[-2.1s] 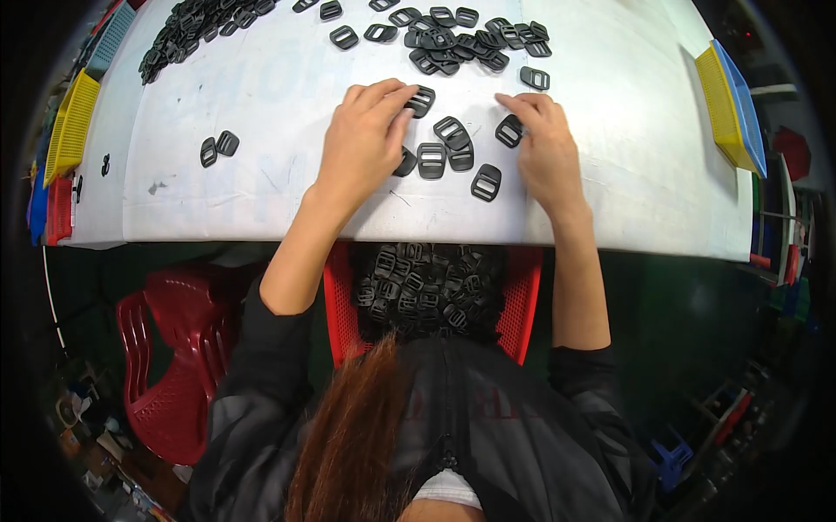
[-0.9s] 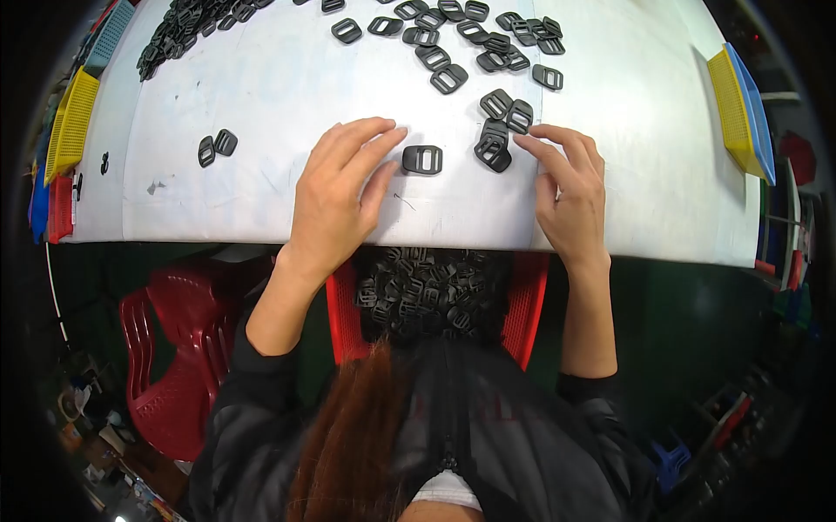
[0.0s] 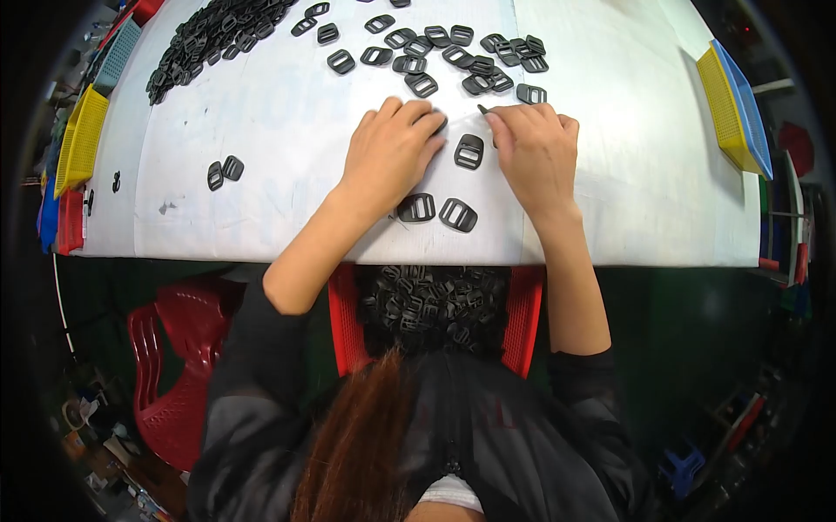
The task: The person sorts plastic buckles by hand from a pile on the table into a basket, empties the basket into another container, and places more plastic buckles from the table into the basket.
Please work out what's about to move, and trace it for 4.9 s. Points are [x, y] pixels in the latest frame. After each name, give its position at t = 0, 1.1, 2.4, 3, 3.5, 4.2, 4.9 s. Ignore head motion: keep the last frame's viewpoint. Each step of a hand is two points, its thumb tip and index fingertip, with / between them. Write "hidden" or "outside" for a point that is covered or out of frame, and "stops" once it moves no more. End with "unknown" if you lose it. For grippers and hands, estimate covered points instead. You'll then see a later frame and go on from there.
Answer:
left hand: [441, 140]/[439, 119] [434, 94]/[458, 81] [401, 66]/[389, 43] [402, 66]/[400, 54] [443, 117]/[438, 103] [410, 197]/[419, 185] [371, 200]/[378, 180]
right hand: [485, 121]/[491, 119] [493, 99]/[495, 89] [528, 92]/[529, 82] [525, 81]/[496, 67] [471, 118]/[468, 106] [523, 60]/[536, 35] [479, 158]/[467, 139]

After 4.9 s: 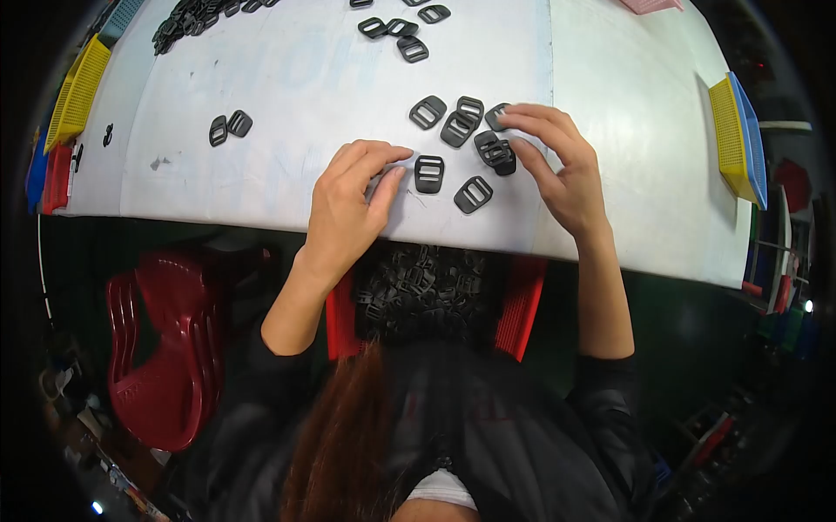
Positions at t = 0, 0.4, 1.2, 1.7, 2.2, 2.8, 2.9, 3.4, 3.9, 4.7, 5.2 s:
black plastic buckle: [428, 174] [439, 179] [429, 190] [429, 190] [420, 228] hidden hidden hidden hidden hidden hidden
black plastic buckle: [473, 194] [470, 195] [461, 214] [461, 214] [448, 234] hidden hidden hidden hidden hidden hidden
left hand: [395, 170]/[405, 151] [431, 193]/[443, 168] [437, 149]/[441, 121] [399, 91]/[415, 76] [415, 214]/[432, 177] outside outside [465, 39]/[478, 27] [386, 104]/[401, 84] [416, 171]/[423, 144] [460, 105]/[483, 90]
right hand: [513, 144]/[504, 123] [471, 213]/[474, 189] [512, 122]/[508, 110] [508, 136]/[510, 111] [452, 242]/[443, 193] [497, 179]/[490, 155] [498, 177]/[492, 156] [498, 177]/[494, 158] [514, 169]/[514, 152] [459, 134]/[457, 118] [539, 106]/[514, 82]

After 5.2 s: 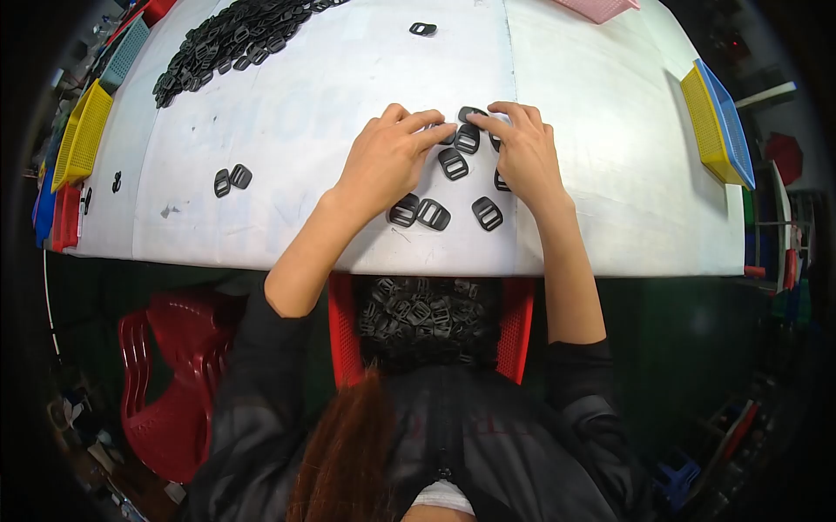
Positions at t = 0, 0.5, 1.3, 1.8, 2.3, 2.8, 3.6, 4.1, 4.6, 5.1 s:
red plastic basket: [431, 326] [431, 326] [431, 326] [431, 326] [431, 326] [428, 351] [345, 24] outside outside outside
left hand: [429, 146]/[449, 129] [448, 169]/[460, 150] [421, 28]/[419, 25] [418, 159]/[437, 133] [281, 308]/[286, 283] [334, 388]/[318, 330] [259, 51]/[298, 40] outside outside outside
right hand: [504, 135]/[478, 117] [505, 131]/[506, 125] [536, 174]/[534, 151] [444, 191]/[449, 144] [534, 322]/[554, 291] [519, 381]/[535, 338] outside unknown

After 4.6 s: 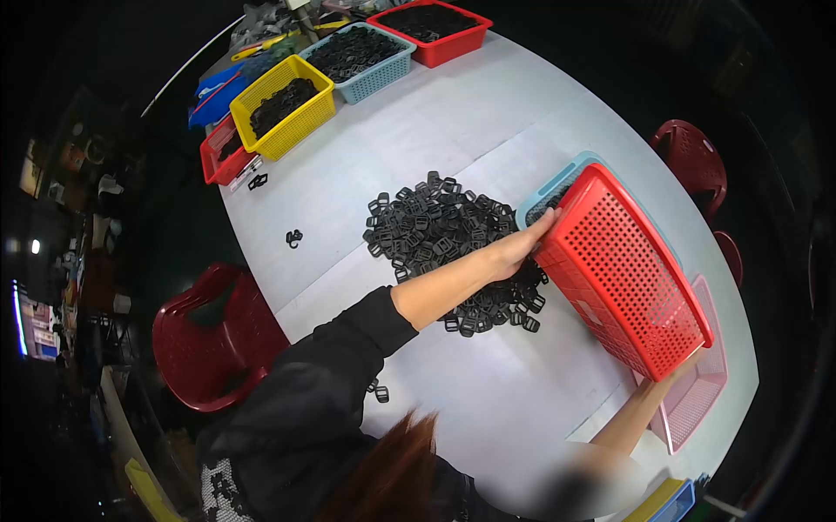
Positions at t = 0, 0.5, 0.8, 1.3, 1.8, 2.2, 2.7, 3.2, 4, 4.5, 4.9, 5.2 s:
red plastic basket: [627, 271] [634, 250] [641, 242] [687, 256] [711, 400] [662, 461] [601, 508] [600, 464] stops
pile of black plastic buckles: [451, 248] [451, 248] [451, 248] [451, 248] [451, 248] [451, 248] [451, 248] [451, 248] [447, 252] [475, 322] [503, 369] [492, 351]
left hand: [551, 211]/[564, 221] [557, 241]/[555, 215] [573, 224]/[568, 199] [604, 262]/[617, 235] [647, 283]/[658, 269] [645, 336]/[662, 322] [560, 371]/[618, 428] [275, 325]/[296, 408] [411, 213]/[411, 199] [460, 306]/[453, 286] [498, 370]/[494, 340] [463, 226]/[468, 214]
right hand: [705, 334]/[687, 311] [668, 325]/[668, 310] [683, 290]/[673, 284] [716, 307]/[713, 291] [691, 457]/[695, 443] [656, 509]/[660, 498] [600, 515]/[602, 520] [527, 351]/[540, 334] [420, 209]/[420, 200] [464, 284]/[464, 280] [507, 343]/[506, 338] [483, 273]/[485, 261]

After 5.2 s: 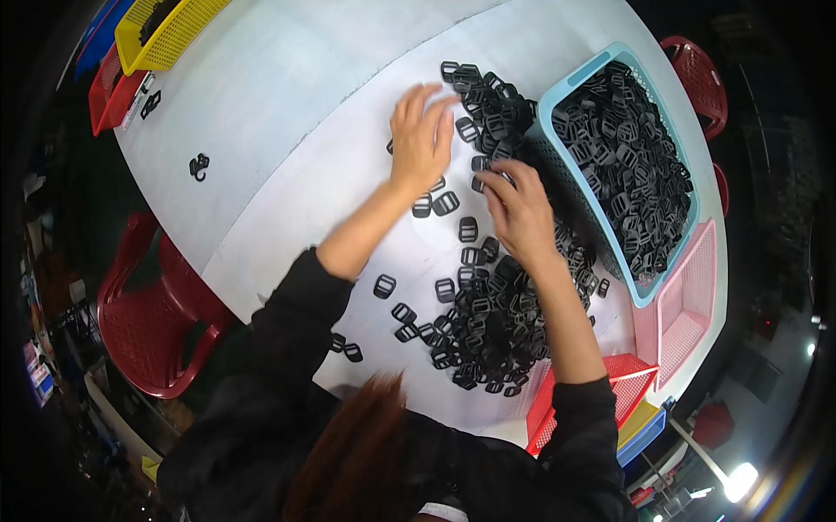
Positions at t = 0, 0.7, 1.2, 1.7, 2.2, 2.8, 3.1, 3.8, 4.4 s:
red plastic basket: [594, 398] [594, 398] [594, 398] [594, 398] [594, 398] [565, 453] [401, 485] [386, 433] [387, 427]
pile of black plastic buckles: [503, 313] [514, 290] [509, 331] [502, 334] stops
left hand: [452, 119]/[458, 101] [477, 179]/[485, 160] [505, 322]/[515, 296] [438, 237]/[440, 208] [446, 304]/[432, 268] [436, 505]/[439, 501] [350, 472]/[360, 464] [334, 419]/[342, 406] [434, 378]/[430, 351]
right hand: [484, 194]/[487, 175] [486, 173]/[493, 156] [518, 304]/[526, 286] [514, 386]/[525, 375] [610, 441]/[625, 439] [556, 483]/[578, 478] [437, 499]/[447, 496] [424, 453]/[433, 449] [474, 412]/[515, 413]

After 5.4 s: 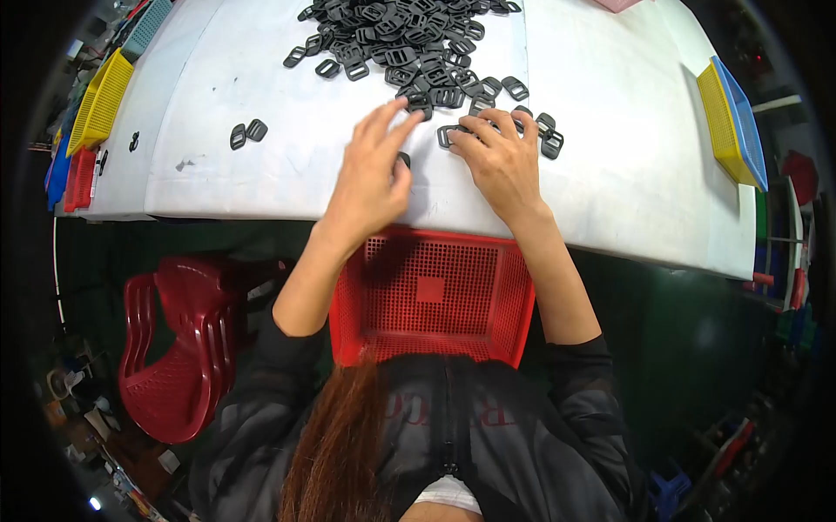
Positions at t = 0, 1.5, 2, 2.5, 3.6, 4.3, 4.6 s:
left hand: [397, 160]/[420, 117] [403, 161]/[401, 140] [483, 124]/[484, 106] [471, 97]/[473, 81] [383, 171]/[389, 154] [405, 187]/[402, 155] [464, 181]/[466, 142]
right hand: [457, 148]/[457, 136] [501, 153]/[504, 133] [514, 132]/[523, 116] [518, 113]/[520, 103] [531, 167]/[534, 147] [551, 151]/[564, 125] [471, 171]/[485, 135]

